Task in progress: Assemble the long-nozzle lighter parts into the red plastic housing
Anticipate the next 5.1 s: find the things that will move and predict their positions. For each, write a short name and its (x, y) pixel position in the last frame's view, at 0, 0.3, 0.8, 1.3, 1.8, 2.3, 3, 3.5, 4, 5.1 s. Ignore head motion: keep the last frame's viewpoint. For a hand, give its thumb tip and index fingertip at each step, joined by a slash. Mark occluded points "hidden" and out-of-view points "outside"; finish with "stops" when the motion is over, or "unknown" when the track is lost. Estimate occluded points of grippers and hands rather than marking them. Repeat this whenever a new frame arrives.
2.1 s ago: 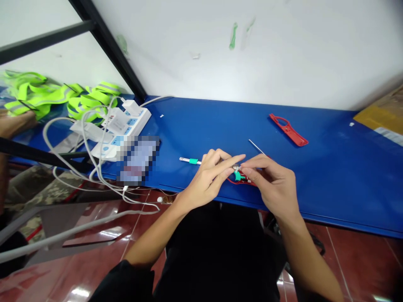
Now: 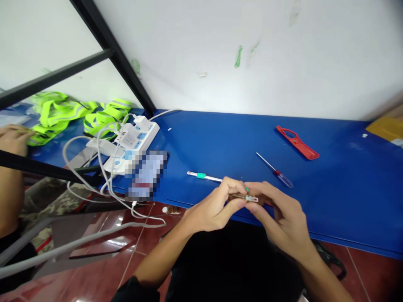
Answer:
small clear lighter fuel tank with valve: (252, 199) (270, 186) (272, 190) (259, 190) (256, 190) stops
left hand: (244, 201)/(246, 192) (262, 186)/(264, 182) (258, 188)/(252, 186) (246, 186)/(247, 187) (246, 190)/(250, 190) stops
right hand: (248, 202)/(242, 188) (263, 191)/(261, 176) (271, 194)/(267, 183) (259, 194)/(252, 182) (258, 196)/(254, 187) stops

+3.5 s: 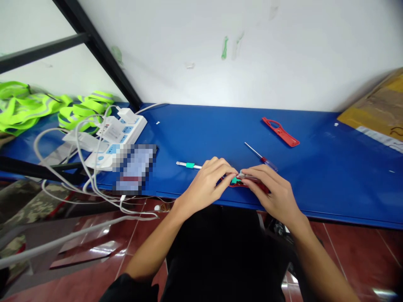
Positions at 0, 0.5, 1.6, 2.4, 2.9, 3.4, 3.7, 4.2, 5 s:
small clear lighter fuel tank with valve: (244, 176) (243, 177) (246, 177) (251, 177) (250, 176) (250, 179) stops
left hand: (236, 175)/(238, 177) (237, 176)/(239, 178) (236, 174)/(238, 177) (231, 173)/(235, 165) (235, 183)/(238, 175) (239, 188)/(239, 178) stops
right hand: (246, 182)/(240, 173) (246, 181)/(240, 174) (247, 183)/(242, 173) (251, 181)/(247, 172) (252, 182)/(247, 174) (256, 183)/(247, 176) (264, 183)/(248, 176) (262, 186)/(248, 179) (262, 188)/(249, 180)

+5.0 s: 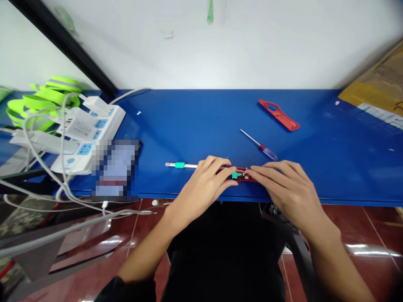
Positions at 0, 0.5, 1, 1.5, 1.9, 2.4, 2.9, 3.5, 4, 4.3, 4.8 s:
small clear lighter fuel tank with valve: (250, 171) (251, 171) (248, 170) (245, 171) (244, 171) (242, 170) (242, 169) (243, 164) stops
right hand: (262, 179)/(247, 172) (264, 182)/(249, 174) (261, 181)/(247, 173) (257, 179)/(243, 171) (254, 177)/(243, 171) (253, 175)/(241, 172) (254, 174)/(243, 169) (255, 171)/(243, 165) stops

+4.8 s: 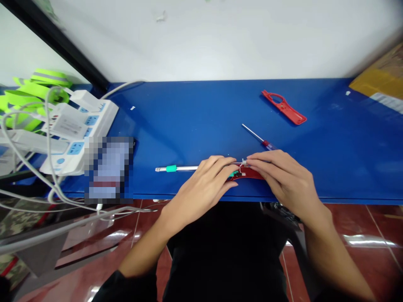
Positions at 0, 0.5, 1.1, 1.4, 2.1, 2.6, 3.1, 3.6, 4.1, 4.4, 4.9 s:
left hand: (237, 185)/(241, 169) (238, 185)/(240, 165) (236, 184)/(241, 171) (237, 183)/(241, 172) (237, 184)/(240, 172) (238, 185)/(241, 171) (240, 185)/(240, 163) (238, 167)/(235, 171) (235, 163)/(230, 169) (239, 163)/(233, 168) (238, 164)/(231, 167)
right hand: (258, 170)/(246, 163) (258, 172)/(245, 169) (260, 178)/(245, 170) (258, 178)/(242, 172) (258, 179)/(238, 170) (262, 175)/(238, 171) (259, 167)/(237, 160) (249, 163)/(236, 154) (249, 160)/(239, 159) (254, 160)/(243, 162) (252, 162)/(240, 160)

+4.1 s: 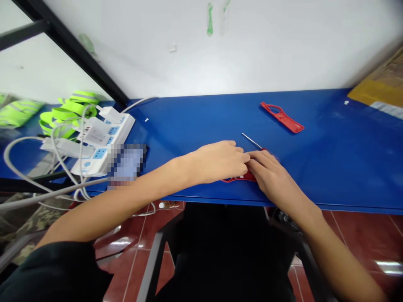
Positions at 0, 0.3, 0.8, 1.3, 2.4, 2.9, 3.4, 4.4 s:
open red lighter housing with green trigger and long nozzle: (236, 178) (237, 177) (236, 179) (229, 175) stops
left hand: (235, 168)/(230, 174) (239, 168)/(233, 173) (238, 169)/(231, 172) (232, 186)/(233, 165) (233, 185)/(234, 168) (234, 182)/(235, 163) (239, 171)/(237, 169) (239, 178)/(239, 160)
right hand: (248, 166)/(239, 164) (253, 165)/(243, 167) (250, 167)/(240, 166) (251, 169)/(241, 165) (253, 178)/(240, 171) stops

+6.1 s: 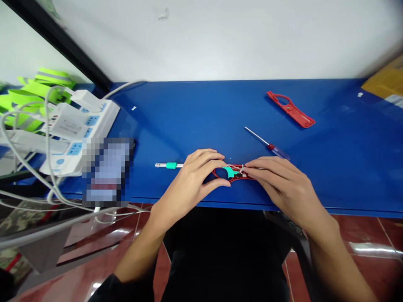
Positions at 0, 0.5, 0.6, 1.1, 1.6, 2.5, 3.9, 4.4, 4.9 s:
left hand: (231, 185)/(230, 169) (228, 186)/(230, 167) (223, 184)/(230, 167) (215, 181)/(226, 167) (224, 181)/(228, 166) (219, 179)/(224, 167) (236, 185)/(225, 172) (247, 185)/(241, 170) (244, 176)/(243, 171)
right hand: (256, 177)/(243, 172) (239, 182)/(229, 165) (239, 182)/(228, 167) (235, 184)/(229, 164) (234, 180)/(226, 164) (236, 182)/(231, 168) (253, 179)/(243, 167) (256, 182)/(244, 169) (255, 182)/(245, 169)

